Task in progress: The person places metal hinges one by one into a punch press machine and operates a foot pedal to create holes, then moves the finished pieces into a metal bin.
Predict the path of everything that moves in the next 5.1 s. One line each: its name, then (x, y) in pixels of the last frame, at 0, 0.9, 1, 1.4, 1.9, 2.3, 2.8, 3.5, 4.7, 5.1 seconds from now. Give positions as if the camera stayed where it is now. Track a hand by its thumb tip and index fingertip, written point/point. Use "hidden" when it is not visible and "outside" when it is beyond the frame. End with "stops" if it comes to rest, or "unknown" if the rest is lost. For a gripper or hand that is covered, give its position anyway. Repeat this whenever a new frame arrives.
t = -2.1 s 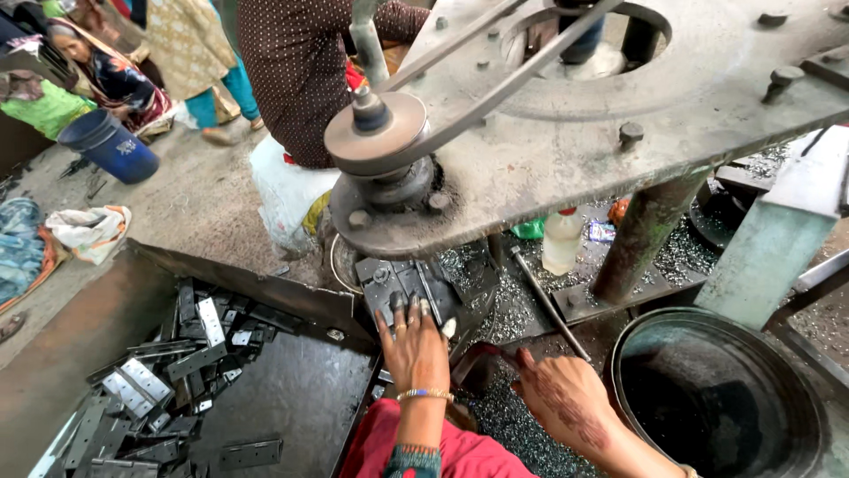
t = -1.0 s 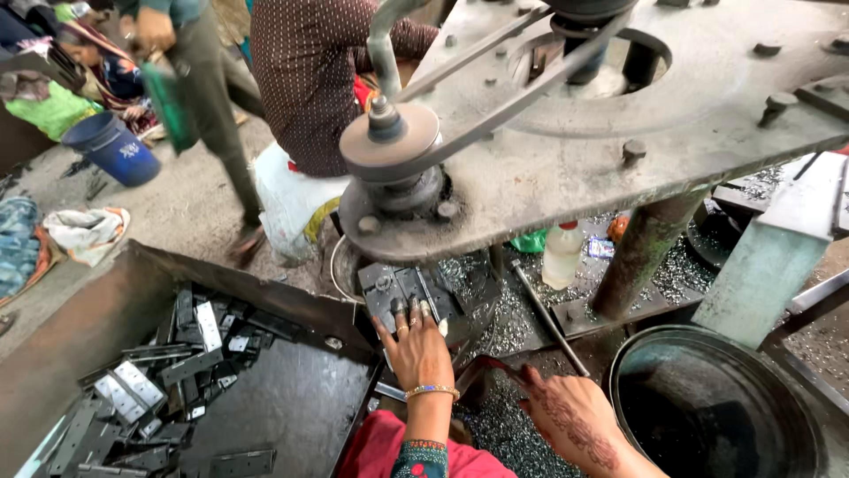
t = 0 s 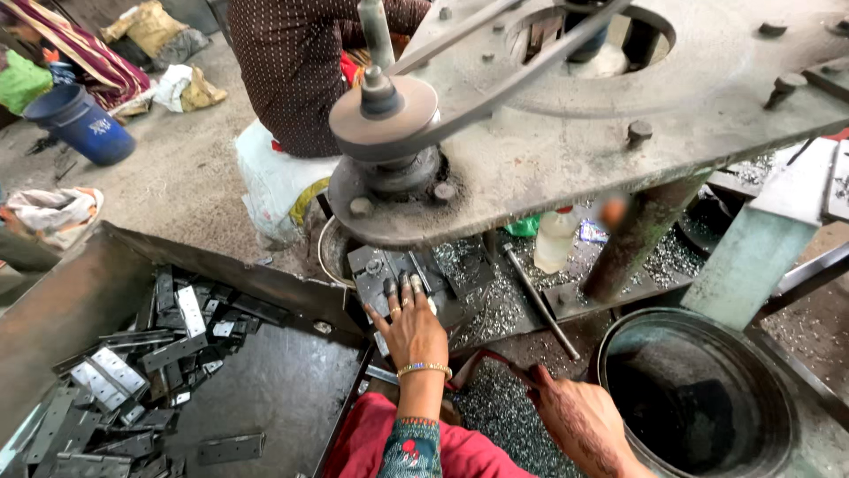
steel hinge: (411, 274) (416, 280) (411, 275) (414, 282) (411, 283) (406, 273) (408, 272) (404, 271) (445, 298) (449, 320)
curved red lever handle: (508, 362) (495, 348) (494, 347) (496, 358) (501, 364) (506, 365) (498, 356) (512, 374) (499, 353) (503, 349)
left hand: (425, 310)/(414, 282) (424, 320)/(418, 297) (423, 318)/(418, 297) (422, 316)/(416, 295) (422, 315)/(415, 292) (417, 311)/(413, 293) (410, 293)/(408, 279) (406, 289)/(401, 269) (451, 308)/(437, 290) (479, 356)/(443, 332)
right hand: (537, 403)/(546, 381) (524, 380)/(536, 377) (529, 384)/(532, 363) (531, 392)/(523, 355) (536, 396)/(526, 357) (541, 399)/(530, 357) (537, 393)/(528, 356) (542, 409)/(534, 369) (531, 383)/(531, 364) (532, 382)/(531, 355)

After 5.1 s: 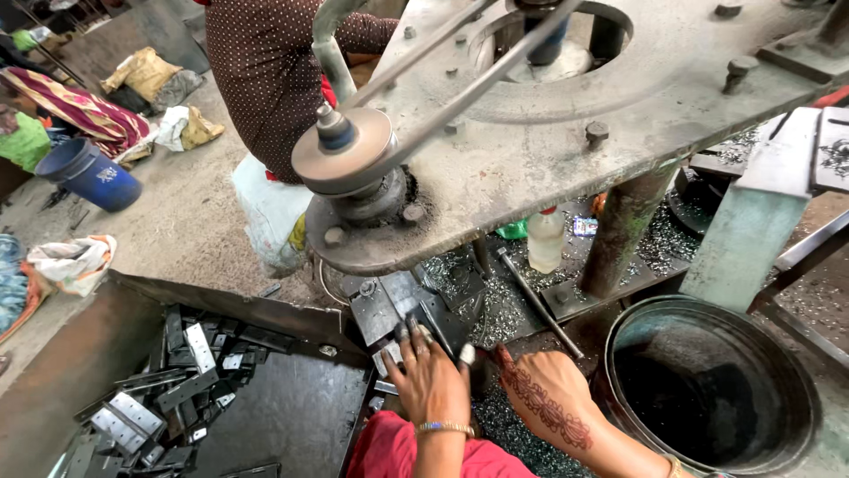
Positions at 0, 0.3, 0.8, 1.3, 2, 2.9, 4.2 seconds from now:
steel hinge: (432, 329) (415, 305) (416, 318) (414, 313) (410, 311) (406, 300) (404, 287)
curved red lever handle: (487, 353) (488, 359) (497, 365) (506, 373) (487, 356) (490, 360) (495, 362)
left hand: (464, 362)/(428, 341) (440, 330)/(412, 311) (443, 359)/(414, 325) (437, 358)/(417, 333) (429, 353)/(418, 335) (423, 334)/(410, 318) (418, 323)/(410, 304)
right hand: (516, 384)/(515, 356) (522, 391)/(522, 370) (529, 394)/(522, 359) (540, 406)/(531, 362) (527, 387)/(529, 373) (532, 397)/(526, 371) (533, 397)/(522, 355)

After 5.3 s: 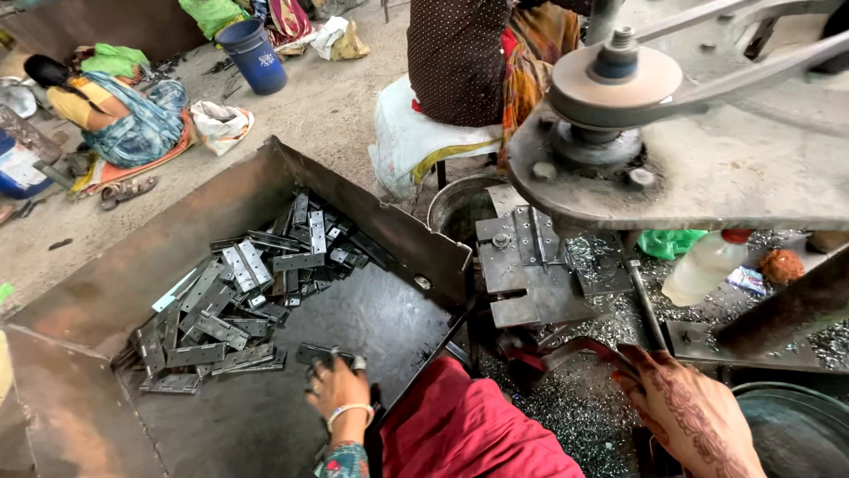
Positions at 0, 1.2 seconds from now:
steel hinge: (326, 357) (392, 350)
left hand: (360, 361)/(338, 351) (390, 368)/(371, 360)

